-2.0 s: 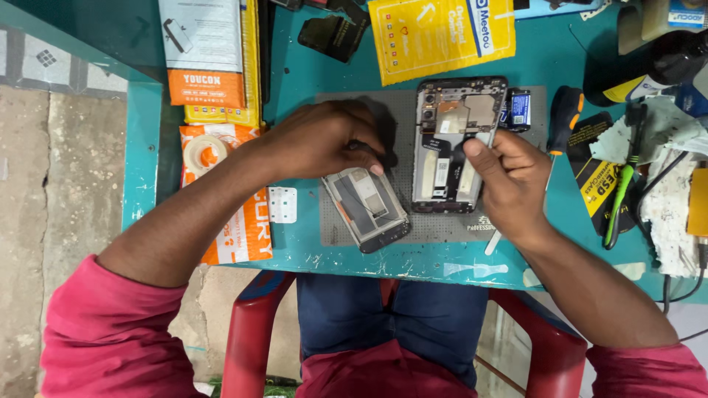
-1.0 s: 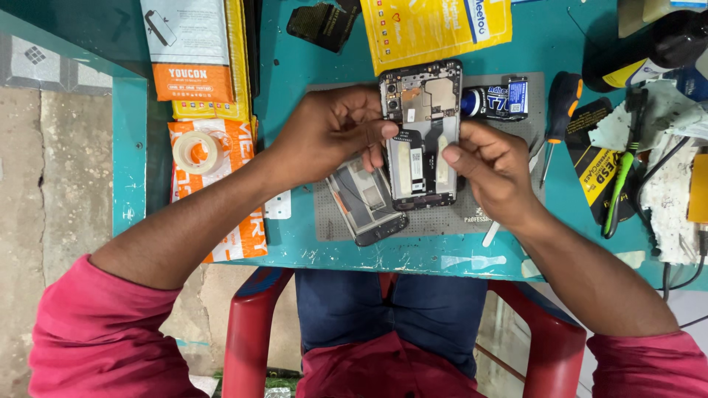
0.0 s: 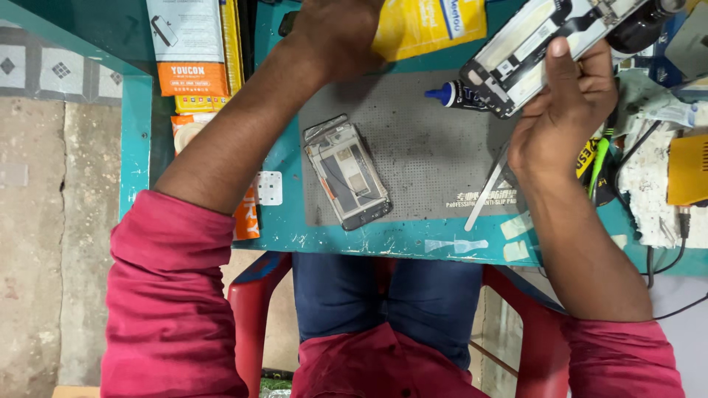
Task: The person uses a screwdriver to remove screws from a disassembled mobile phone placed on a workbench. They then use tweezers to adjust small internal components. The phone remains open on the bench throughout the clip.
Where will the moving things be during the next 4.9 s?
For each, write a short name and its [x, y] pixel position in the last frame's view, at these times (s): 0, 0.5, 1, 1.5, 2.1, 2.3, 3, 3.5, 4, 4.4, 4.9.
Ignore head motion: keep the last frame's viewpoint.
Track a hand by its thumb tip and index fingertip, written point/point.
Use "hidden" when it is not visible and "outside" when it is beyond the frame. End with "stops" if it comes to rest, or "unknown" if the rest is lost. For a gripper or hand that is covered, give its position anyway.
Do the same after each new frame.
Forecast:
large opened phone with circuit board: [542, 44] [540, 41] [543, 35] [544, 31] [462, 92] [430, 136] [420, 123] [417, 131] [415, 122] [414, 130] [420, 124]
yellow Meetoo padded pouch: [375, 4] [377, 7] [380, 33] [434, 21] outside outside [362, 3] [373, 23] [365, 20] [362, 34] [380, 44]
right hand: [560, 42]/[565, 29] [554, 45]/[561, 24] [551, 46]/[557, 29] [547, 51]/[551, 33] [487, 95]/[473, 72] [454, 132]/[432, 104] [444, 117]/[429, 87] [436, 118]/[426, 92] [440, 177]/[453, 40] [428, 202]/[433, 57] [415, 137]/[442, 66]

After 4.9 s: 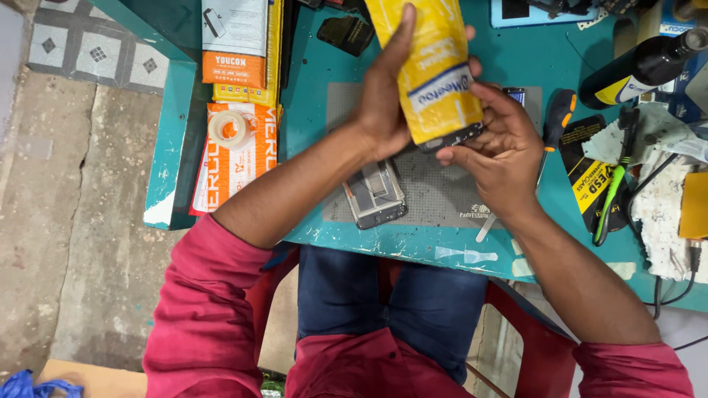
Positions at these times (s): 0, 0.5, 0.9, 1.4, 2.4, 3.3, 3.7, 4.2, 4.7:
small silver and black phone frame: [373, 190] [373, 190] [373, 190] [367, 171] [398, 152] [401, 153] [407, 159] [419, 153] [410, 158]
yellow Meetoo padded pouch: [429, 61] [453, 78] [263, 29] [277, 75] [249, 69] stops
black and orange screwdriver: [558, 122] [558, 122] [558, 122] [558, 122] [558, 122] [558, 122] [558, 122] [555, 139] [605, 178]
left hand: [399, 11]/[469, 31] [466, 116]/[473, 97] [277, 26]/[240, 36] [286, 39]/[255, 61] [363, 178]/[399, 120] [362, 191]/[394, 128] [363, 193]/[391, 134] [380, 192]/[395, 134] [394, 199]/[403, 142]
right hand: [445, 151]/[477, 90] [450, 144]/[470, 133] [444, 135]/[447, 135] [388, 240]/[381, 201] [444, 193]/[436, 143] [461, 165]/[463, 145] [539, 173]/[524, 154] [571, 119]/[574, 115] [562, 151]/[593, 126]

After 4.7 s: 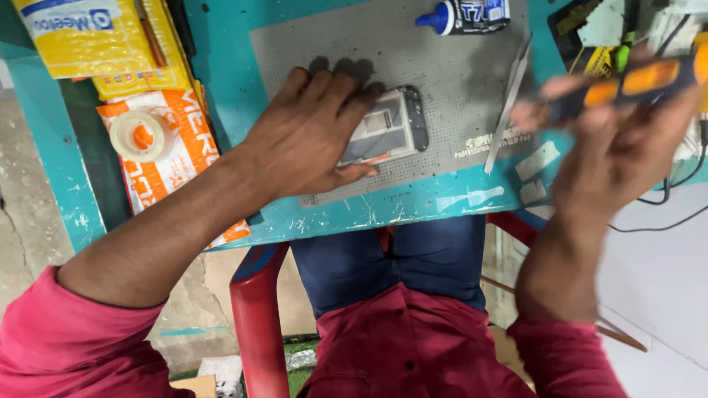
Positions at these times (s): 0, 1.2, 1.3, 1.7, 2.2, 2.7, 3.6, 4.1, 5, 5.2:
black and orange screwdriver: [619, 88] [513, 175] [511, 175] [511, 176] [509, 178] [478, 165] [480, 152] [489, 150] [488, 134] [486, 151]
right hand: [587, 93]/[635, 46] [463, 167]/[568, 181] [460, 168]/[561, 182] [458, 168]/[557, 182] [458, 169]/[554, 183] [444, 166]/[476, 154] [431, 179]/[462, 152] [449, 154]/[490, 144] [426, 163]/[492, 137] [430, 164]/[499, 141]

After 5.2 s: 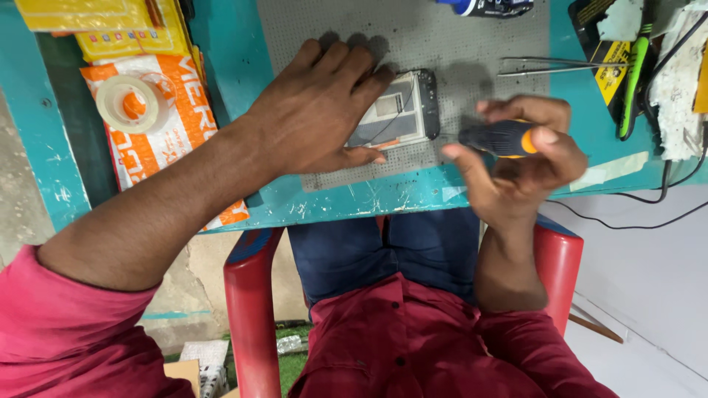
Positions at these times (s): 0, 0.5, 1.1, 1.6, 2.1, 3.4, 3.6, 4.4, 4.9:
black and orange screwdriver: [498, 138] [505, 121] [503, 125] [507, 139] [526, 130] [516, 131] [516, 129] [519, 116] [514, 121]
right hand: [447, 149]/[536, 126] [460, 138]/[532, 107] [472, 153]/[532, 116] [460, 164]/[543, 135] [463, 147]/[577, 121] [465, 156]/[566, 121] [463, 144]/[569, 113] [474, 143]/[561, 111] [465, 148]/[554, 110]

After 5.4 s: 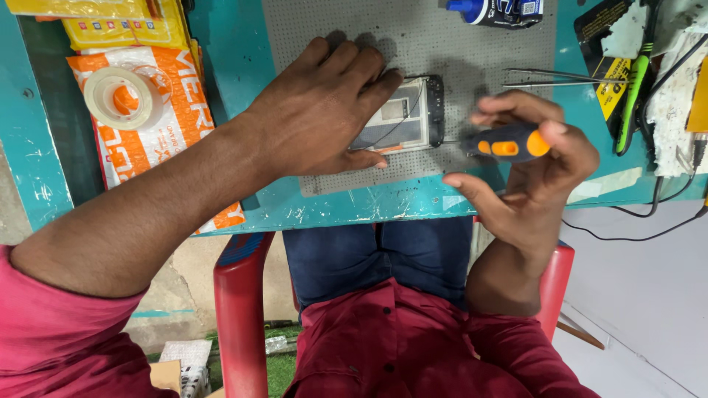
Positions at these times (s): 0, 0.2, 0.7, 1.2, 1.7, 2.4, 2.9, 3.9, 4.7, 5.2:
black and orange screwdriver: [507, 143] [512, 134] [516, 126] [512, 124] [519, 146] [511, 157] [495, 153] [501, 150] [479, 164] [491, 159]
right hand: [453, 168]/[550, 129] [464, 145]/[561, 121] [465, 151]/[564, 118] [453, 149]/[563, 123] [467, 148]/[585, 151] [457, 155]/[566, 169] [444, 156]/[538, 162] [461, 152]/[543, 148] [457, 160]/[513, 157] [465, 156]/[528, 151]

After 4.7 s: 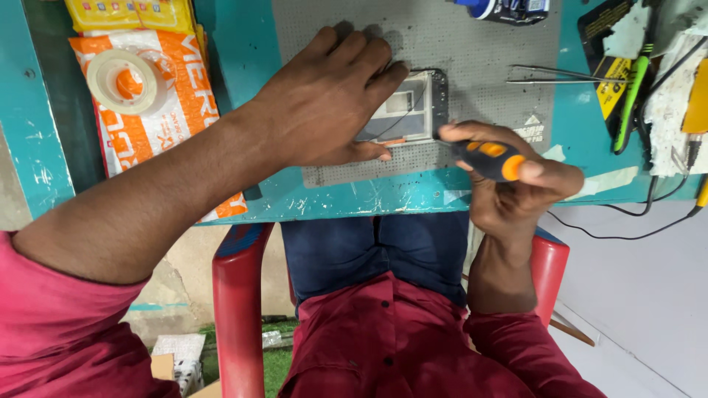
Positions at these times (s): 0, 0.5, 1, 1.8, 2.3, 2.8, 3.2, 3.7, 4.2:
black and orange screwdriver: [487, 158] [499, 153] [503, 145] [493, 147] [501, 137] [501, 136] [497, 140] [508, 134] [509, 141]
right hand: [464, 154]/[523, 150] [472, 150]/[538, 145] [465, 152]/[543, 134] [448, 157]/[510, 139] [445, 160]/[518, 138] [452, 153]/[538, 128] [466, 152]/[525, 134] [461, 155]/[541, 136] [448, 154]/[544, 135]

